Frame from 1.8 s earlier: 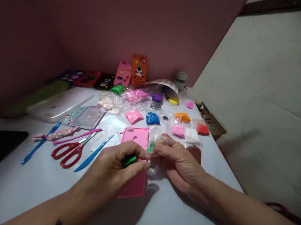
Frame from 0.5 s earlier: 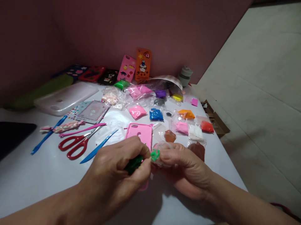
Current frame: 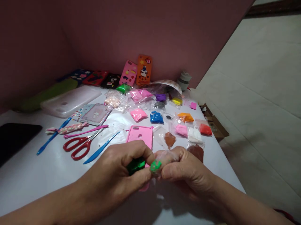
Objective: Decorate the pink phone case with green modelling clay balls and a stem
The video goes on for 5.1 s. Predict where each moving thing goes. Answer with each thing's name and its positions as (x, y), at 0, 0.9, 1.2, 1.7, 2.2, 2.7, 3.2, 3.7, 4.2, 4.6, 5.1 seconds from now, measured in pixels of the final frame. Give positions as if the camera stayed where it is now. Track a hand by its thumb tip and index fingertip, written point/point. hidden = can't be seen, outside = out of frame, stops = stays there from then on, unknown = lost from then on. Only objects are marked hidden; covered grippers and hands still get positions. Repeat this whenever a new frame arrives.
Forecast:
green modelling clay lump: (136, 166) (137, 163) (136, 157) (130, 158) (132, 153) (126, 153) (127, 147) (135, 158) (132, 152) (132, 163) (123, 153)
small clear plastic bag: (164, 161) (166, 160) (166, 156) (168, 152) (162, 152) (168, 151) (171, 153) (164, 150) (167, 147) (167, 146) (177, 143)
left hand: (149, 168)/(148, 179) (152, 153)/(148, 168) (151, 140)/(140, 152) (146, 144)/(140, 150) (156, 154)/(150, 162) (145, 139)/(138, 148) (149, 152)/(137, 157) (158, 159)/(152, 164) (156, 152)/(143, 163) (150, 149)/(149, 152) (142, 135)/(130, 152)
right hand: (158, 180)/(157, 178) (151, 169)/(142, 170) (155, 165)/(154, 156) (169, 147)/(175, 157) (157, 157)/(153, 151) (174, 137)/(167, 143) (169, 151)/(165, 154) (161, 152)/(169, 161) (164, 143)/(167, 151) (164, 141)/(170, 139) (169, 143)/(172, 145)

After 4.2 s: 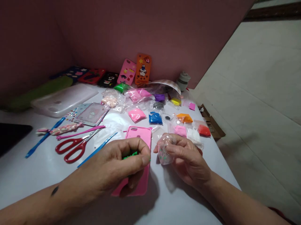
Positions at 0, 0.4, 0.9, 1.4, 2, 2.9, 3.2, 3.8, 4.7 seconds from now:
green modelling clay lump: (131, 156) (130, 167) (120, 156) (112, 155) (98, 167) (111, 211) (138, 218) outside (196, 193)
small clear plastic bag: (166, 149) (166, 148) (177, 145) (181, 144) stops
left hand: (156, 155)/(142, 167) (149, 152)/(148, 155) (141, 137)/(129, 155) (131, 143)/(127, 142) (124, 160)/(135, 137) (134, 198)/(150, 162) (174, 207)/(193, 177) (193, 203)/(189, 173) outside/(166, 151)
right hand: (164, 145)/(167, 154) (164, 144)/(170, 141) (168, 145)/(172, 147) (169, 145)/(167, 147) (173, 195)/(170, 213) (164, 201)/(166, 187) (199, 193)/(175, 164) (190, 176)/(175, 162) (201, 184)/(202, 171)

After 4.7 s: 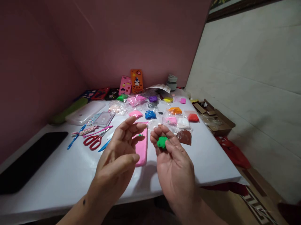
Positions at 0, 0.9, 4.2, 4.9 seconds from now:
green modelling clay lump: (162, 142) (157, 140) hidden (124, 124)
left hand: (142, 153)/(138, 119) (143, 156)/(141, 132) (138, 114)/(134, 88) (115, 92)/(124, 88)
right hand: (165, 138)/(166, 131) (159, 131)/(160, 128) (132, 100)/(118, 100) (125, 115)/(118, 116)

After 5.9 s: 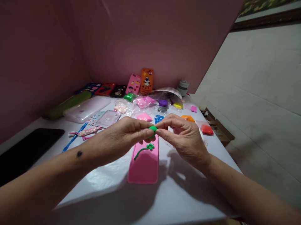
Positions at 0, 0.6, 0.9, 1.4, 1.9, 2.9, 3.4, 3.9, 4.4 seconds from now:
green modelling clay lump: (153, 129) (154, 134) (152, 136) (150, 136) (149, 138) (149, 140) (147, 136) (143, 138) (139, 133)
small green clay ball: hidden hidden hidden hidden hidden hidden hidden (167, 134) (156, 134)
left hand: (159, 135)/(154, 144) (157, 135)/(156, 144) (158, 141)/(158, 139) (155, 139)/(155, 143) (155, 142)/(154, 143) (156, 143)/(155, 142) (155, 138)/(153, 133) (153, 142)/(154, 139) (151, 136)/(154, 136)
right hand: (154, 131)/(154, 130) (156, 136)/(153, 133) (156, 134)/(156, 137) (155, 139)/(150, 135) (158, 138)/(156, 140) (157, 141)/(154, 146) (153, 142)/(150, 138) (159, 135)/(159, 138) (157, 132)/(154, 134)

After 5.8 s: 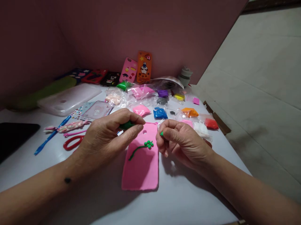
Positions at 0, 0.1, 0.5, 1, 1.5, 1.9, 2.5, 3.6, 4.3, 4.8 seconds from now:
green modelling clay lump: (127, 125) (126, 125) (125, 123) (125, 123) (125, 123) (124, 122) (124, 122) (123, 121) stops
small green clay ball: (162, 134) (160, 134) (162, 129) (159, 131) (162, 130) (162, 129) (164, 130) (159, 131) (152, 143) (150, 142)
left hand: (142, 124)/(143, 130) (143, 124)/(144, 129) (141, 122)/(141, 129) (142, 123)/(141, 129) (142, 123)/(141, 127) (140, 122)/(140, 127) (139, 122)/(140, 126) (139, 121)/(139, 126) (134, 122)/(137, 124) (134, 122)/(137, 125)
right hand: (157, 127)/(162, 135) (155, 133)/(161, 135) (160, 122)/(155, 129) (158, 129)/(154, 128) (159, 125)/(161, 129) (160, 123)/(157, 129) (165, 120)/(161, 133) (158, 131)/(154, 128) (148, 147)/(149, 143) (148, 141)/(144, 140)

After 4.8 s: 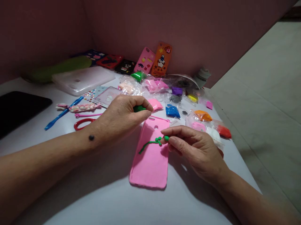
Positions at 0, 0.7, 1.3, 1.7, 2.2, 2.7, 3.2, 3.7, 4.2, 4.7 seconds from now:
green modelling clay lump: (140, 109) (149, 128) (149, 127) (149, 137) (152, 136) (152, 135) (152, 135) (152, 136) hidden hidden
left hand: (151, 113)/(152, 118) (166, 136)/(171, 133) (161, 134)/(166, 136) (156, 132)/(160, 141) (160, 131)/(164, 138) (161, 131)/(163, 139) (161, 131)/(165, 138) (163, 133)/(164, 140) (157, 134)/(159, 145) (156, 132)/(159, 146)
right hand: (165, 137)/(160, 135) (168, 144)/(171, 125) (172, 128)/(173, 131) (171, 132)/(171, 135) (164, 138)/(168, 149) (164, 141)/(170, 145) (165, 140)/(170, 142) (164, 143)/(167, 142) (172, 124)/(170, 131) (171, 125)/(170, 133)

